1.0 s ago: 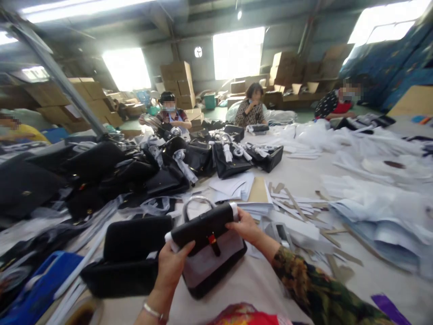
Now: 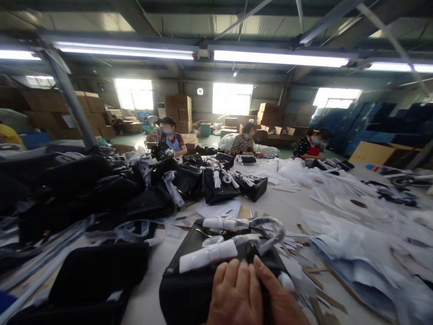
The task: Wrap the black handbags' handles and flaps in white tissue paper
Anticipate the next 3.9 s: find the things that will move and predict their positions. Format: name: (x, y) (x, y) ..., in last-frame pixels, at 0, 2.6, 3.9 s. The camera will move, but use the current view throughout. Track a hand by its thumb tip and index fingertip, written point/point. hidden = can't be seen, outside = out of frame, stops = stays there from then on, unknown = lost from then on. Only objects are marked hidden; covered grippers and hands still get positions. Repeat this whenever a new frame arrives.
black handbag with tissue-wrapped flap: (213, 266) (248, 180) (248, 180)
left hand: (252, 281)/(257, 269) (210, 180)/(201, 182) (209, 173)/(206, 172)
right hand: (258, 269)/(253, 263) (237, 187)/(238, 188) (238, 180)/(238, 180)

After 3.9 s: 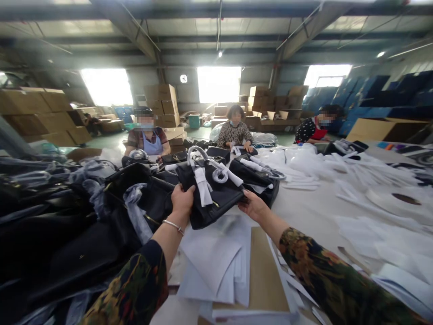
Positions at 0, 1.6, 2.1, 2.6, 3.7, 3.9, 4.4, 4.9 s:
black handbag with tissue-wrapped straps: (211, 188) (248, 163) stops
left hand: (194, 186)/(189, 184) (259, 164)/(258, 167) unknown
right hand: (243, 191)/(242, 191) (330, 288)/(324, 270) (333, 290)/(324, 275) (278, 296)/(267, 279) outside outside outside unknown

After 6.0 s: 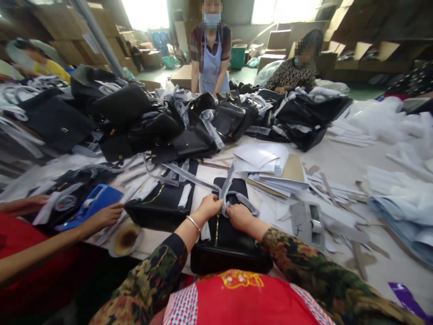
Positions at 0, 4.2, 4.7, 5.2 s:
black handbag with gold zipper: (229, 230) (234, 303) (241, 279) (233, 282)
left hand: (224, 201)/(221, 199) (263, 246)/(268, 249) (245, 201)/(252, 200) (263, 226)/(265, 236)

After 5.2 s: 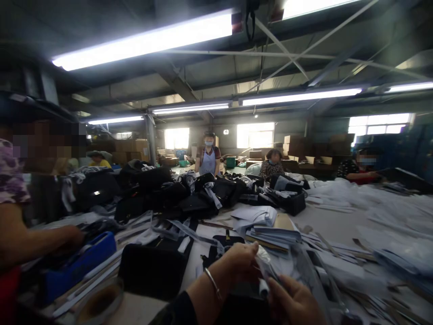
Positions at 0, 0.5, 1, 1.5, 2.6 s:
black handbag with gold zipper: (230, 284) (235, 287) (229, 259) (230, 258) (235, 305)
left hand: (255, 244)/(261, 258) (238, 251)/(237, 249) (243, 247)/(233, 246) (244, 234)/(237, 236) (262, 259)/(266, 273)
right hand: (267, 280)/(269, 296) (261, 229)/(261, 239) (254, 218)/(256, 224) (260, 217)/(258, 222) (247, 231)/(250, 231)

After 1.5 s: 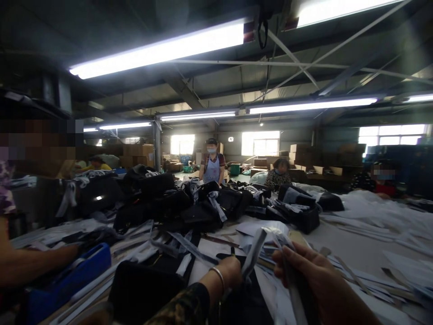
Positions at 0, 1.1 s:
black handbag with gold zipper: (240, 293) outside
left hand: (256, 259)/(246, 261) (283, 302)/(289, 323)
right hand: (279, 246)/(276, 251) (264, 263)/(266, 261)

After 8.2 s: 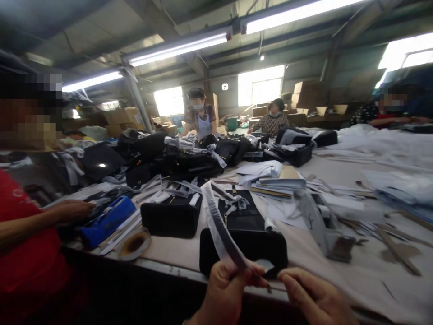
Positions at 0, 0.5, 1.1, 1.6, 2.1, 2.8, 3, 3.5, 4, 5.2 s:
left hand: (254, 265)/(261, 273) (268, 295)/(277, 299) (268, 306)/(276, 318) (255, 285)/(256, 281) (261, 292)/(264, 305) (258, 290)/(262, 299) (256, 282)/(257, 288) (262, 309)/(273, 322) (261, 290)/(266, 295) (270, 308)/(275, 304)
right hand: (279, 282)/(278, 287) (264, 266)/(273, 286) (264, 273)/(272, 298) (255, 318)/(260, 301) (272, 287)/(263, 287) (261, 307)/(261, 318) (262, 309)/(263, 317) (256, 305)/(256, 316) (265, 282)/(259, 295) (258, 282)/(262, 292)

